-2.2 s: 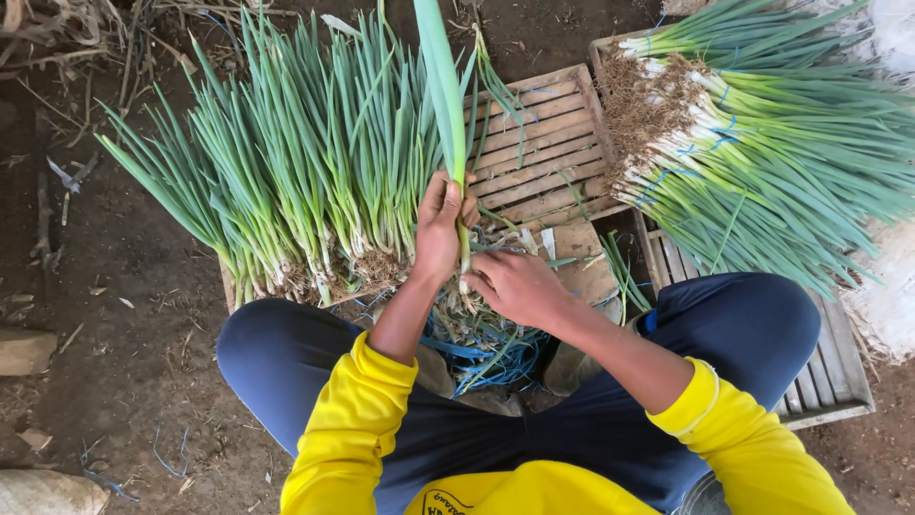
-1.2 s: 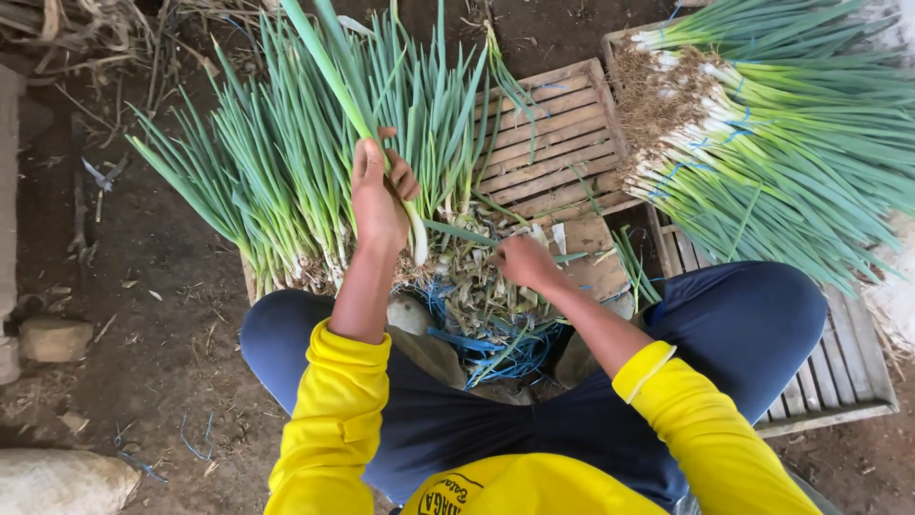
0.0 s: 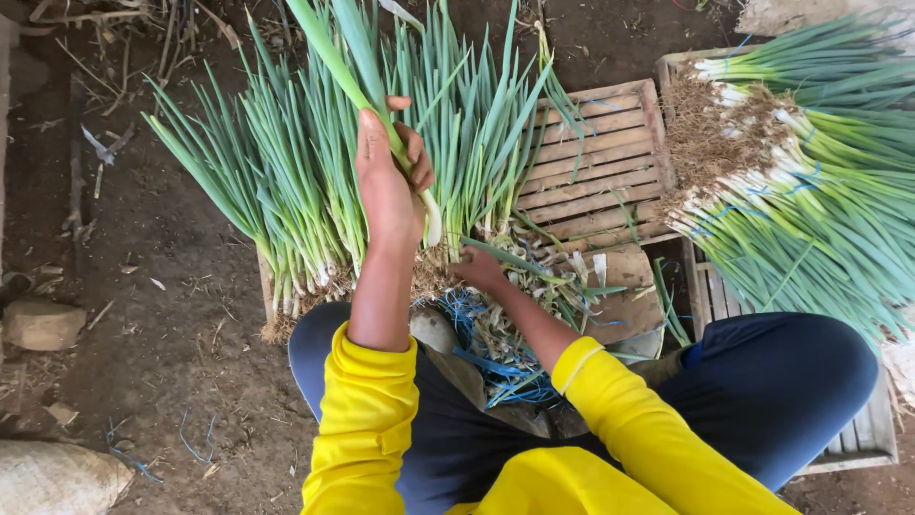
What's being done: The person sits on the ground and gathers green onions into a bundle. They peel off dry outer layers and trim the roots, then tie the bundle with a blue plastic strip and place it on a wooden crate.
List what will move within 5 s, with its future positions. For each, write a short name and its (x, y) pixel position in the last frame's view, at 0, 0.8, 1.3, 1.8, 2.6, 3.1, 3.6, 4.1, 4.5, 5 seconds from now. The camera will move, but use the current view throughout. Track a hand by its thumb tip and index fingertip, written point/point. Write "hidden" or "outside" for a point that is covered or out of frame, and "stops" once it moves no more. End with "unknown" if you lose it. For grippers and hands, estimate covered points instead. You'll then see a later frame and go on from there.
bunch of green onions: (369, 107) (481, 162) (508, 160) (516, 168) (509, 155) (484, 149) (508, 156) (484, 154) (529, 157) (518, 163)
left hand: (360, 113)/(403, 100) (501, 186)/(519, 202) (550, 217)/(536, 217) (543, 212)/(546, 208) (516, 203)/(524, 201) (495, 190)/(506, 193) (515, 200)/(528, 212) (507, 183)/(516, 182) (542, 219)/(544, 217) (507, 203)/(525, 194)
right hand: (444, 265)/(460, 253) (547, 271)/(541, 248) (555, 285)/(554, 258) (557, 274)/(554, 253) (554, 287)/(550, 287) (556, 276)/(552, 266) (545, 302)/(539, 301) (560, 299)/(565, 286) (559, 264)/(552, 253) (555, 263)/(551, 247)

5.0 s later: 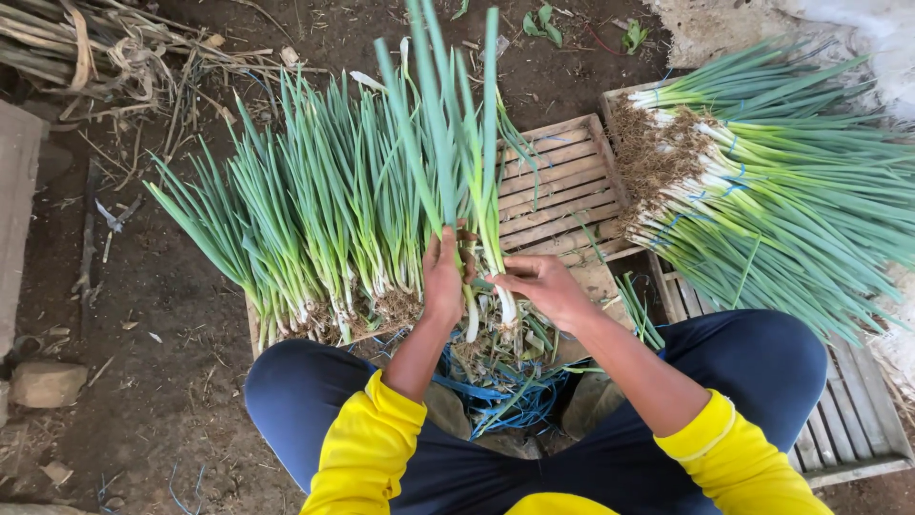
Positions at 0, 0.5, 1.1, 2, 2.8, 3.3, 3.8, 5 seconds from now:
bunch of green onions: (452, 193) (461, 185) (461, 191) (274, 168) (280, 173) (359, 181) (440, 198) (459, 198)
left hand: (446, 229)/(464, 220) (463, 232)/(454, 233) (476, 246)/(457, 227) (271, 179)/(308, 195) (280, 189)/(311, 201) (372, 206)/(374, 200) (465, 233)/(451, 213) (480, 239)/(484, 225)
right hand: (493, 280)/(493, 267) (487, 290)/(491, 269) (479, 294)/(488, 268) (407, 280)/(410, 269) (409, 286)/(418, 278) (465, 293)/(467, 264) (485, 310)/(491, 273) (479, 321)/(503, 273)

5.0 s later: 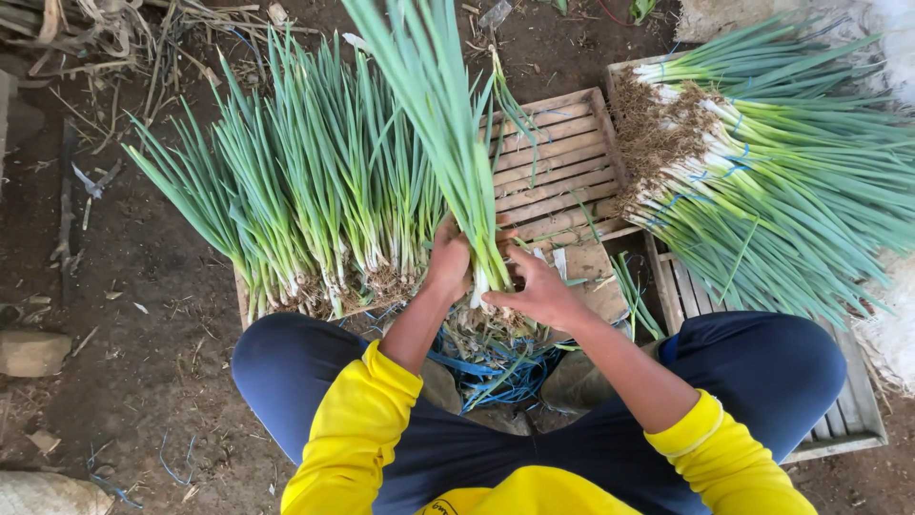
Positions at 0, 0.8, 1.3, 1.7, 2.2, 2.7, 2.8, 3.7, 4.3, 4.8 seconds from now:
bunch of green onions: (460, 172) (475, 175) (465, 170) (484, 173) (528, 186) (532, 187) (542, 187) (493, 229) (499, 236) (438, 165)
left hand: (482, 215)/(486, 201) (490, 236)/(482, 209) (522, 229)/(487, 207) (500, 245)/(493, 234) (527, 270)/(525, 271) (530, 270)/(531, 282) (538, 274)/(530, 289) (474, 292)/(477, 286) (480, 294)/(481, 293) (462, 225)/(434, 228)
right hand: (479, 299)/(504, 251) (480, 276)/(505, 250) (486, 276)/(506, 259) (520, 254)/(530, 242) (508, 266)/(522, 233) (508, 263)/(529, 218) (501, 261)/(520, 227) (687, 123)/(678, 80) (698, 122)/(684, 131) (634, 203)/(628, 210)

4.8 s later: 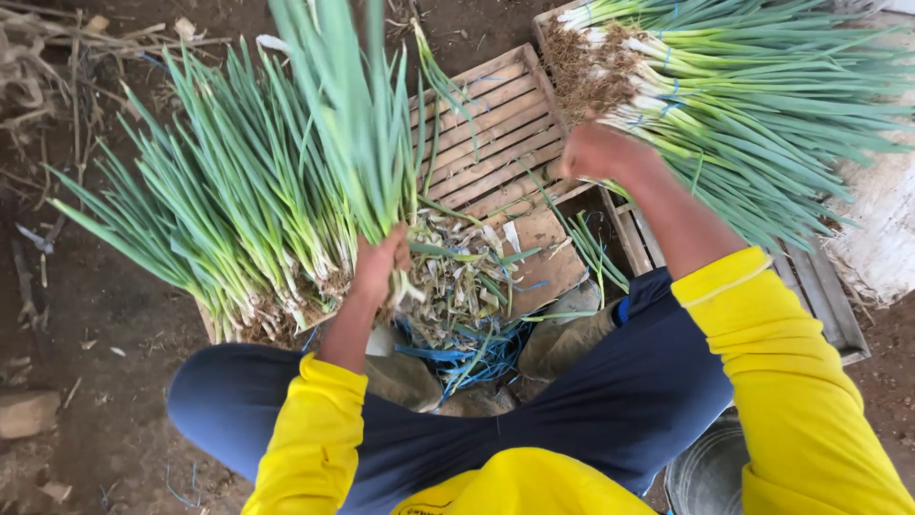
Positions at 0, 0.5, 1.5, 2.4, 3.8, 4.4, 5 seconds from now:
bunch of green onions: (367, 164) (337, 184) (341, 190) (287, 196) (280, 192) (301, 189) (351, 184)
left hand: (402, 222)/(379, 229) (395, 199)/(405, 211) (406, 214)/(397, 210) (349, 208)/(336, 169) (328, 199)/(349, 219) (364, 205)/(353, 181) (412, 223)/(413, 246)
right hand: (575, 167)/(572, 175) (406, 290)/(415, 252) (419, 307)/(420, 253) (431, 249)/(415, 244) (422, 262)/(412, 239) (418, 268)/(409, 249) (409, 305)/(407, 251)

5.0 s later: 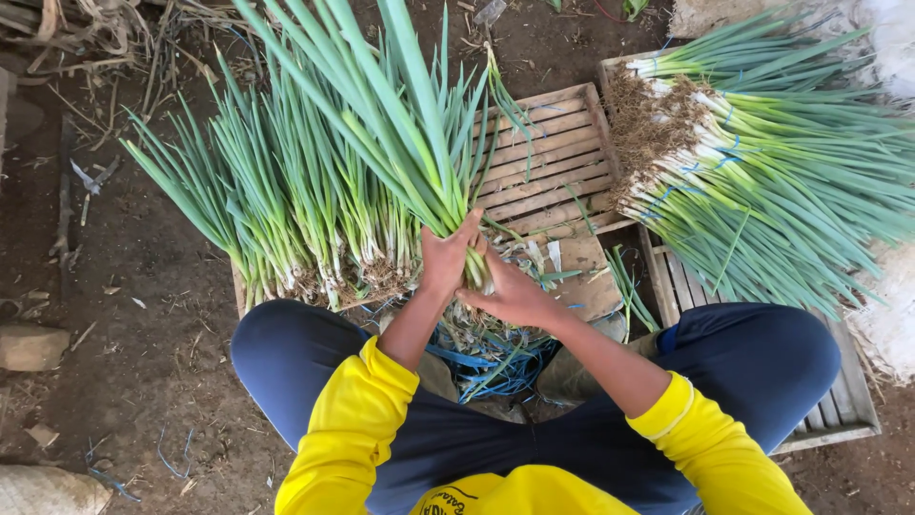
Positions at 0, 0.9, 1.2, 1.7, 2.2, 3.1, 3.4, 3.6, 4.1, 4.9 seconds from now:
bunch of green onions: (429, 172) (444, 162) (399, 150) (412, 160) (413, 156) (431, 135) (457, 152) (464, 153) (445, 156) (428, 163)
thin green onion with bent leaves: (502, 94) (502, 94) (502, 94) (502, 94) (494, 98) (493, 121) (498, 195) (491, 209) (481, 198) (495, 212)
left hand: (477, 218)/(474, 240) (484, 212)/(488, 215) (435, 208)/(440, 209) (436, 218)/(447, 237) (435, 213)/(446, 230) (467, 200)/(453, 198) (501, 224)/(478, 190) (503, 229)/(492, 213) (489, 219)/(459, 199) (489, 225)/(483, 208)
right hand: (461, 295)/(465, 244) (477, 275)/(468, 256) (525, 193)/(525, 193) (505, 149)/(526, 126) (511, 139)/(530, 133) (563, 117)/(556, 122) (560, 167)/(550, 165) (549, 145)/(535, 150) (634, 80)/(667, 47) (514, 244)/(508, 228)

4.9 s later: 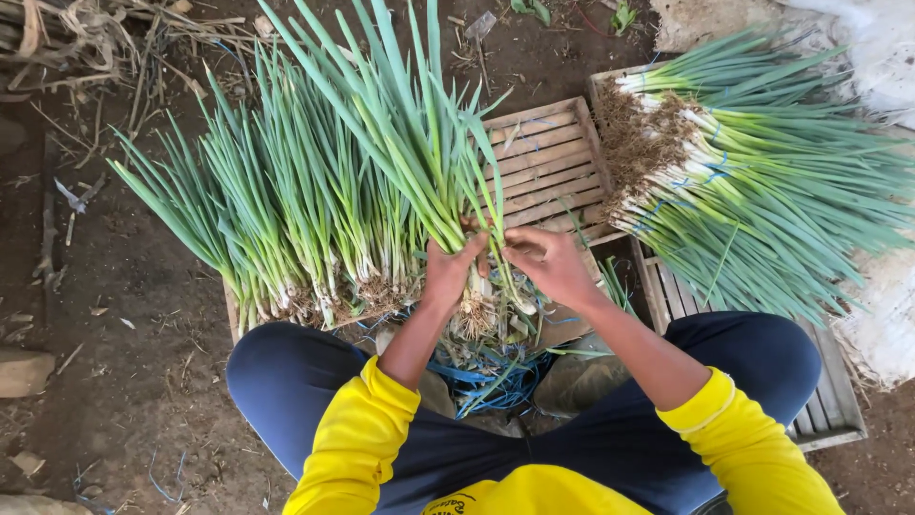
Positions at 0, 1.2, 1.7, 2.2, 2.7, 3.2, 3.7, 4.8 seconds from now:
bunch of green onions: (422, 172) (378, 169) (389, 168) (427, 180) (431, 181) (437, 181) (437, 181) (430, 179)
thin green onion with bent leaves: (492, 222) (449, 215) (456, 223) (485, 221) (490, 222) (498, 223) (492, 222) (487, 217)
left hand: (484, 233)/(477, 216) (436, 197)/(436, 197) (445, 210)/(459, 198) (472, 228)/(483, 210) (476, 238)/(490, 238) (478, 235)/(491, 235) (468, 232)/(484, 223) (485, 232)/(476, 218)
right hand: (509, 252)/(503, 236) (506, 276)/(504, 270) (507, 248)/(502, 236) (498, 253)/(505, 246) (494, 256)/(502, 250) (495, 254)/(498, 241) (501, 251)/(500, 245) (503, 257)/(504, 239)

